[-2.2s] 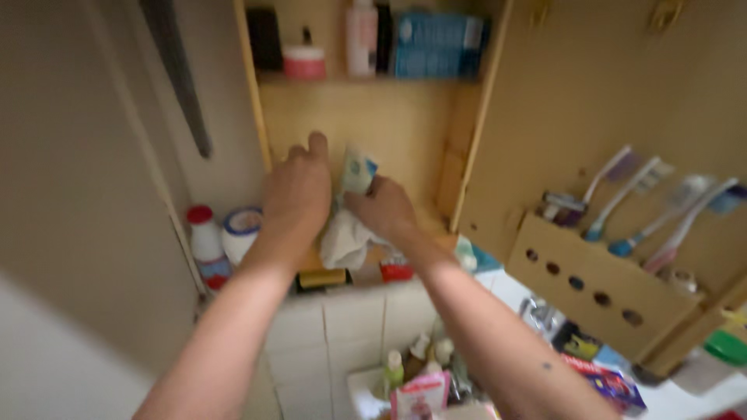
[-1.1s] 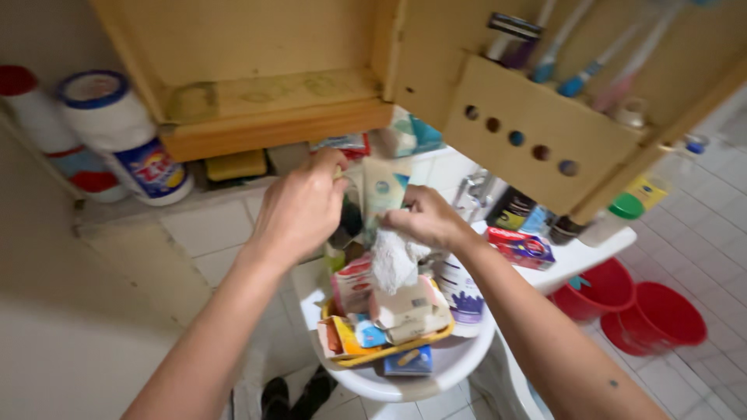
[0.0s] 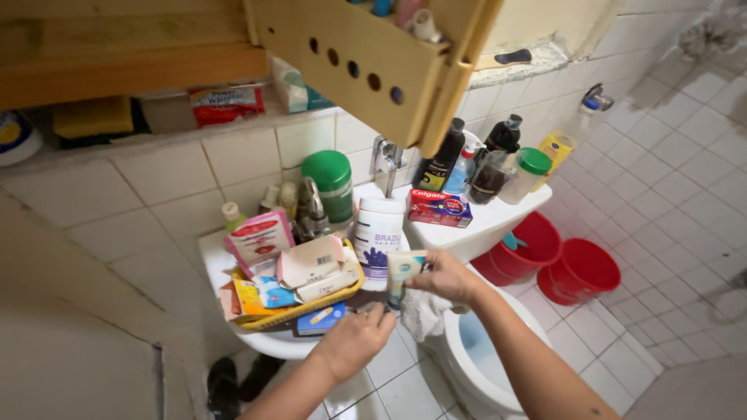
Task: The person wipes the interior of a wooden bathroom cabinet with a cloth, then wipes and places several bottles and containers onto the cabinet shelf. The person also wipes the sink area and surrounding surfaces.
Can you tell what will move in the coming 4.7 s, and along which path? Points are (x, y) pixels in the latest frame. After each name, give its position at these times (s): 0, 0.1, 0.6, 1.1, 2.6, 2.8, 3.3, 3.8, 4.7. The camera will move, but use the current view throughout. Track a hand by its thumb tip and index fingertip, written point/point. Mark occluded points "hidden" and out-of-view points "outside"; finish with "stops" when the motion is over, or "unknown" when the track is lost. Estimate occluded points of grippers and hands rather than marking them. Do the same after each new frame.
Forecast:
white cleaning cloth: (424, 313) (424, 319) (404, 293) (374, 274) (252, 197) (228, 154) (174, 29) outside outside
cream and teal tube: (404, 274) (404, 279) (394, 252) (360, 240) hidden hidden hidden hidden hidden
small dark bottle with cream cap: (368, 309) (366, 308) (358, 304) (353, 318) stops
left hand: (374, 331)/(379, 326) (373, 331)/(379, 326) (355, 330)/(361, 316) (352, 272)/(348, 276) (199, 57)/(193, 64) outside outside outside outside
right hand: (408, 284)/(399, 271) (408, 289)/(400, 280) (395, 262)/(388, 255) (371, 248)/(360, 229) (255, 147)/(250, 157) (229, 102)/(216, 109) outside outside outside

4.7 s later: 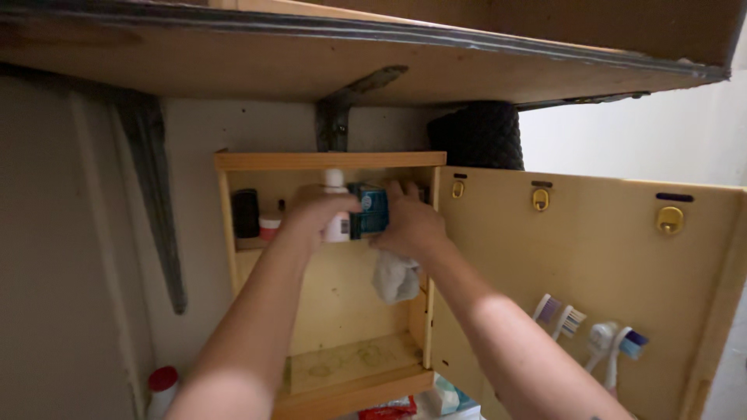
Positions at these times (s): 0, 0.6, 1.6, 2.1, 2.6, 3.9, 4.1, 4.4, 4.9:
white cleaning cloth: (396, 275) (398, 276) outside outside outside outside outside outside outside
pale pink bottle with white cap: (336, 212) (345, 219) outside outside outside outside outside outside outside
slim black bottle: (355, 213) (369, 219) (338, 406) outside outside hidden hidden hidden hidden
stack of blue boxes: (376, 209) (386, 211) outside outside outside outside outside outside outside
left hand: (358, 208)/(350, 199) (369, 211)/(364, 203) (334, 409)/(328, 391) outside outside outside outside outside (369, 408)/(363, 412)
right hand: (374, 247)/(390, 183) (377, 237)/(395, 191) outside/(392, 393) outside outside outside outside outside outside

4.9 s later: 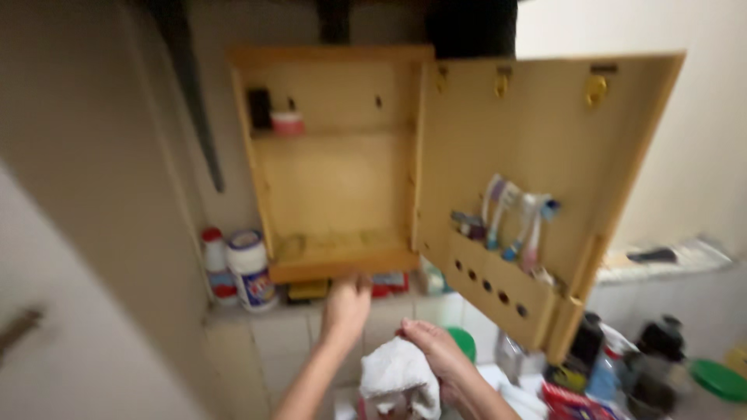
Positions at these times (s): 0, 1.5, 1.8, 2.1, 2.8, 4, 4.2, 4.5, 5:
white cleaning cloth: (398, 376) (349, 266) (360, 263) (367, 257) (439, 344) outside outside outside outside
small pink jar with white lid: (287, 123) (312, 115) (310, 114) (337, 129) (396, 360) outside outside outside outside
short black container: (259, 108) hidden (275, 88) (304, 104) (379, 326) hidden hidden hidden hidden
left hand: (365, 273)/(362, 279) (327, 126)/(290, 92) (332, 121)/(299, 97) (359, 146)/(330, 115) (413, 380)/(400, 340) outside outside outside outside
right hand: (406, 323)/(400, 332) (356, 226)/(354, 230) (370, 224)/(368, 226) (384, 221)/(378, 225) (446, 310)/(445, 309) (560, 385)/(558, 391) (556, 387)/(555, 389) (547, 386)/(546, 388) (526, 386)/(524, 388)

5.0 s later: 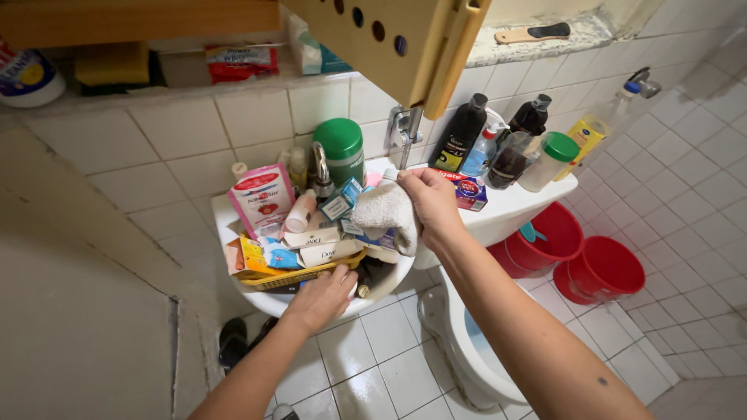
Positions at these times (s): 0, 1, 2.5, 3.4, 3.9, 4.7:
white cleaning cloth: (386, 212) (310, 189) outside outside outside outside
small pink jar with white lid: (350, 288) (334, 281) hidden hidden hidden hidden
left hand: (347, 303)/(350, 282) (297, 204)/(307, 199) (80, 26)/outside (63, 4)/outside outside/(128, 1) outside
right hand: (402, 175)/(400, 178) (325, 152)/(324, 149) (87, 12)/outside (88, 13)/outside outside outside

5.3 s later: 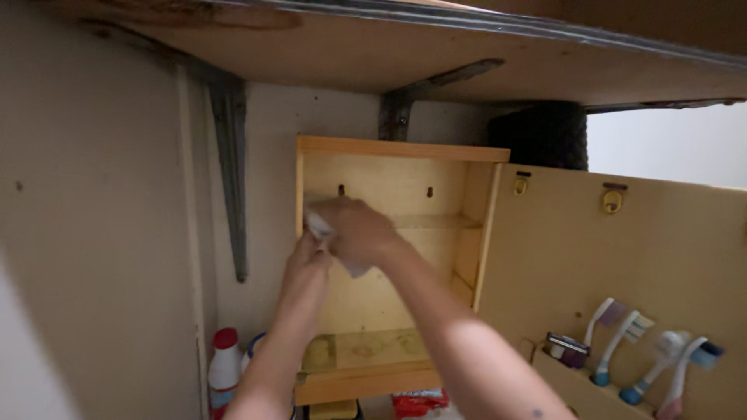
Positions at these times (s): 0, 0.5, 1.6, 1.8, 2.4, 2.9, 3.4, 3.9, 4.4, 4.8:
white cleaning cloth: (324, 228) (433, 196) (408, 137) (362, 139) (445, 157) (396, 320) (396, 317) (397, 314) (440, 350) (408, 345)
left hand: (326, 254)/(322, 228) (326, 235)/(326, 234) (334, 237)/(297, 194) (341, 212)/(299, 175) (341, 129)/(338, 132) (357, 287)/(359, 246) (335, 332)/(335, 311) (396, 333)/(391, 332) (447, 351)/(447, 334) (404, 361)/(404, 334)
right hand: (334, 242)/(315, 211) (469, 180)/(436, 176) (395, 138)/(408, 132) (347, 121)/(353, 116) (457, 161)/(468, 143) (393, 301)/(402, 295) (317, 363)/(312, 339) (407, 324)/(406, 307) (465, 386)/(452, 373) (480, 417)/(473, 412)

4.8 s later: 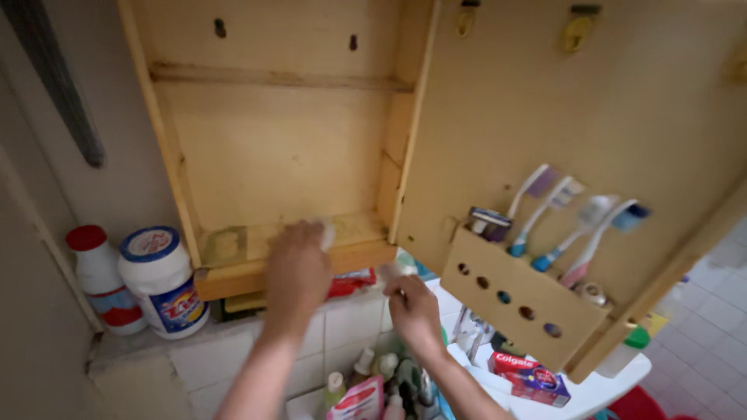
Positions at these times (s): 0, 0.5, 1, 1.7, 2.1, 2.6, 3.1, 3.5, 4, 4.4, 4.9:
white cleaning cloth: (323, 237) (430, 184) (428, 227) (588, 363) (536, 398) (508, 415) outside outside (383, 289) hidden hidden
left hand: (319, 254)/(319, 226) (417, 213)/(417, 162) (423, 258)/(418, 206) (563, 392)/(568, 337) outside/(526, 393) (502, 389)/(488, 377) (540, 411)/(536, 397) (522, 395)/(524, 404) (353, 254)/(350, 259) unknown
right hand: (399, 297)/(392, 293) (495, 301)/(472, 287) (513, 289)/(483, 278) (472, 335)/(474, 302) (560, 356)/(492, 349) (513, 375)/(500, 361) outside outside/(560, 416) unknown

